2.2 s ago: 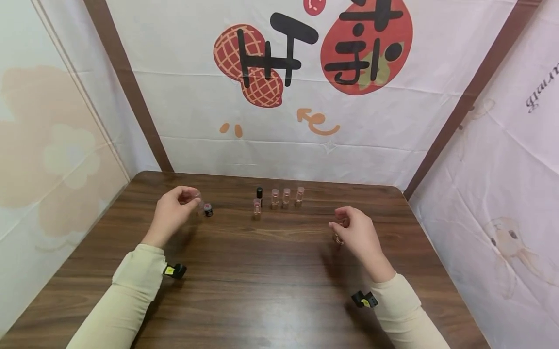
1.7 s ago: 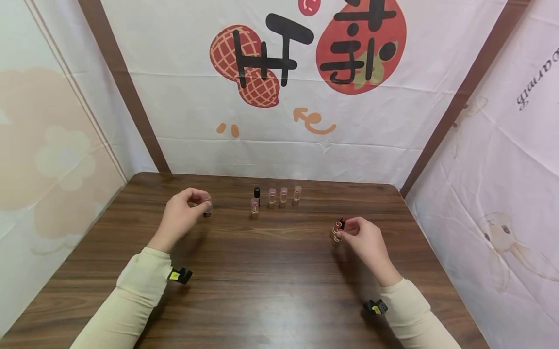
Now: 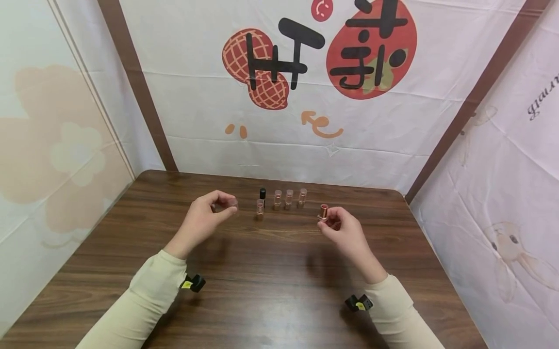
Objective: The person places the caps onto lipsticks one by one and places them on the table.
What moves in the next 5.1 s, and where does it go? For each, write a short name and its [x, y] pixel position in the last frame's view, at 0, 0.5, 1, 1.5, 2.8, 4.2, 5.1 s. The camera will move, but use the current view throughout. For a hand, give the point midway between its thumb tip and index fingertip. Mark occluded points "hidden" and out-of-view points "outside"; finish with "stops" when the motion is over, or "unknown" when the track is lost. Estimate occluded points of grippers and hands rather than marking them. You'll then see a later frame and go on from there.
clear lipstick cap: [233, 204] [241, 207] [251, 217] [261, 224] [266, 232] [284, 199] [277, 207]
gold lipstick: [323, 213] [294, 218] [281, 230] [268, 247] [268, 244] [281, 207] [277, 215]
left hand: [225, 205] [233, 209] [240, 216] [252, 226] [259, 236] [219, 200] [208, 194]
right hand: [311, 221] [281, 226] [268, 238] [256, 251] [255, 249] [268, 210] [265, 217]

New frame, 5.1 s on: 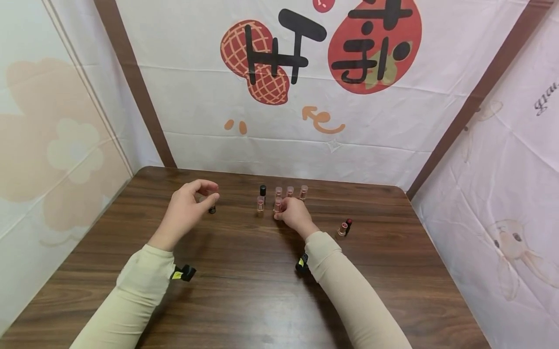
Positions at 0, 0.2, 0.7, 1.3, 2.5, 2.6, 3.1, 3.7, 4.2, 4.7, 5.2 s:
clear lipstick cap: [204, 203] [204, 203] [204, 203] [204, 203] [204, 203] [204, 203] [204, 201] [203, 201] [201, 199] [201, 191] [212, 187]
gold lipstick: [342, 230] [342, 230] [342, 230] [342, 230] [342, 230] [342, 230] [342, 230] [342, 230] [341, 227] [348, 215] [349, 203]
left hand: [208, 192] [207, 192] [210, 194] [206, 195] [193, 197] [190, 196] [192, 200] [193, 202] [190, 198] [190, 191] [201, 188]
right hand: [265, 214] [265, 212] [287, 186] [315, 207] [342, 216] [342, 219] [334, 227] [327, 232] [327, 229] [333, 217] [334, 206]

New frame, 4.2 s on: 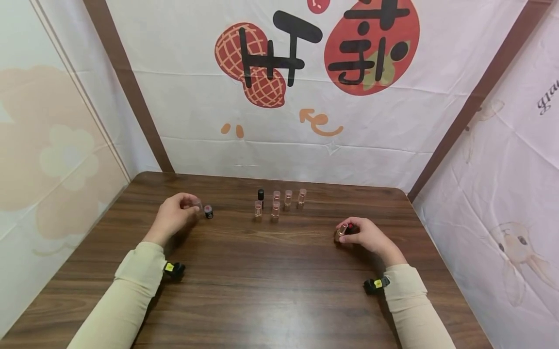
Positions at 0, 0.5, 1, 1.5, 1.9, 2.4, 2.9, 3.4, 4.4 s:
clear lipstick cap: [197, 205] [197, 196] [207, 193] [226, 202] [242, 212] [258, 227] [270, 240] [272, 243] [274, 243]
gold lipstick: [341, 232] [348, 219] [348, 208] [329, 212] [304, 228] [281, 251] [274, 258] [274, 256] [274, 253]
left hand: [187, 204] [186, 196] [197, 193] [216, 202] [233, 213] [250, 230] [261, 242] stops
right hand: [327, 234] [332, 222] [332, 210] [313, 218] [289, 233] [266, 258] [260, 262] [260, 260] [260, 256]

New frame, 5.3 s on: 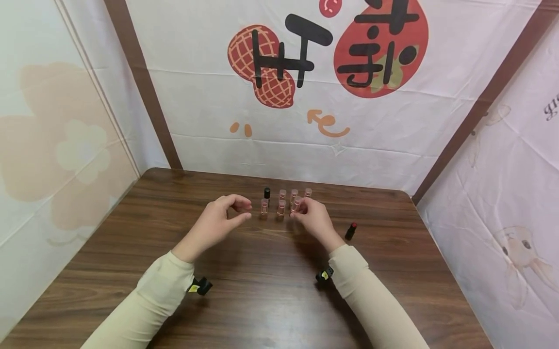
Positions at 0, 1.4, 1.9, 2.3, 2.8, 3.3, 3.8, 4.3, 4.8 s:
dark lipstick cap with pink top: [217, 208] [217, 208] [217, 208] [217, 208] [217, 208] [217, 208] [219, 207] [220, 204] [227, 199]
black lipstick with red tip: [350, 232] [350, 232] [350, 232] [350, 232] [350, 232] [350, 232] [351, 230] [350, 231] [356, 221]
left hand: [240, 210] [211, 195] [214, 197] [212, 196] [206, 196] [205, 203] [209, 206] [210, 203] [218, 197]
right hand: [282, 213] [293, 199] [313, 214] [311, 218] [331, 211] [345, 222] [343, 231] [336, 233] [341, 227]

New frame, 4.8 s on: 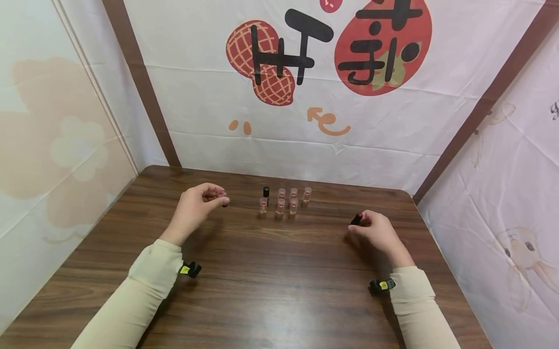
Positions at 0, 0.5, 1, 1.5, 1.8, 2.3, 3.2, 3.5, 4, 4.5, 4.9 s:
dark lipstick cap with pink top: [224, 198] [237, 205] [259, 221] [276, 239] [280, 242] [281, 246] [281, 246] [282, 244] [293, 233] [311, 209] [311, 199]
black lipstick with red tip: [355, 221] [336, 211] [296, 240] [279, 256] [279, 259] [280, 257] [279, 258] [280, 256] [289, 241] [305, 216] [307, 206]
left hand: [216, 196] [229, 202] [252, 222] [269, 239] [272, 242] [273, 246] [275, 248] [275, 246] [266, 235] [257, 225] [258, 227]
right hand: [340, 227] [320, 219] [282, 248] [265, 263] [264, 262] [266, 261] [265, 261] [267, 259] [276, 246] [292, 219] [294, 209]

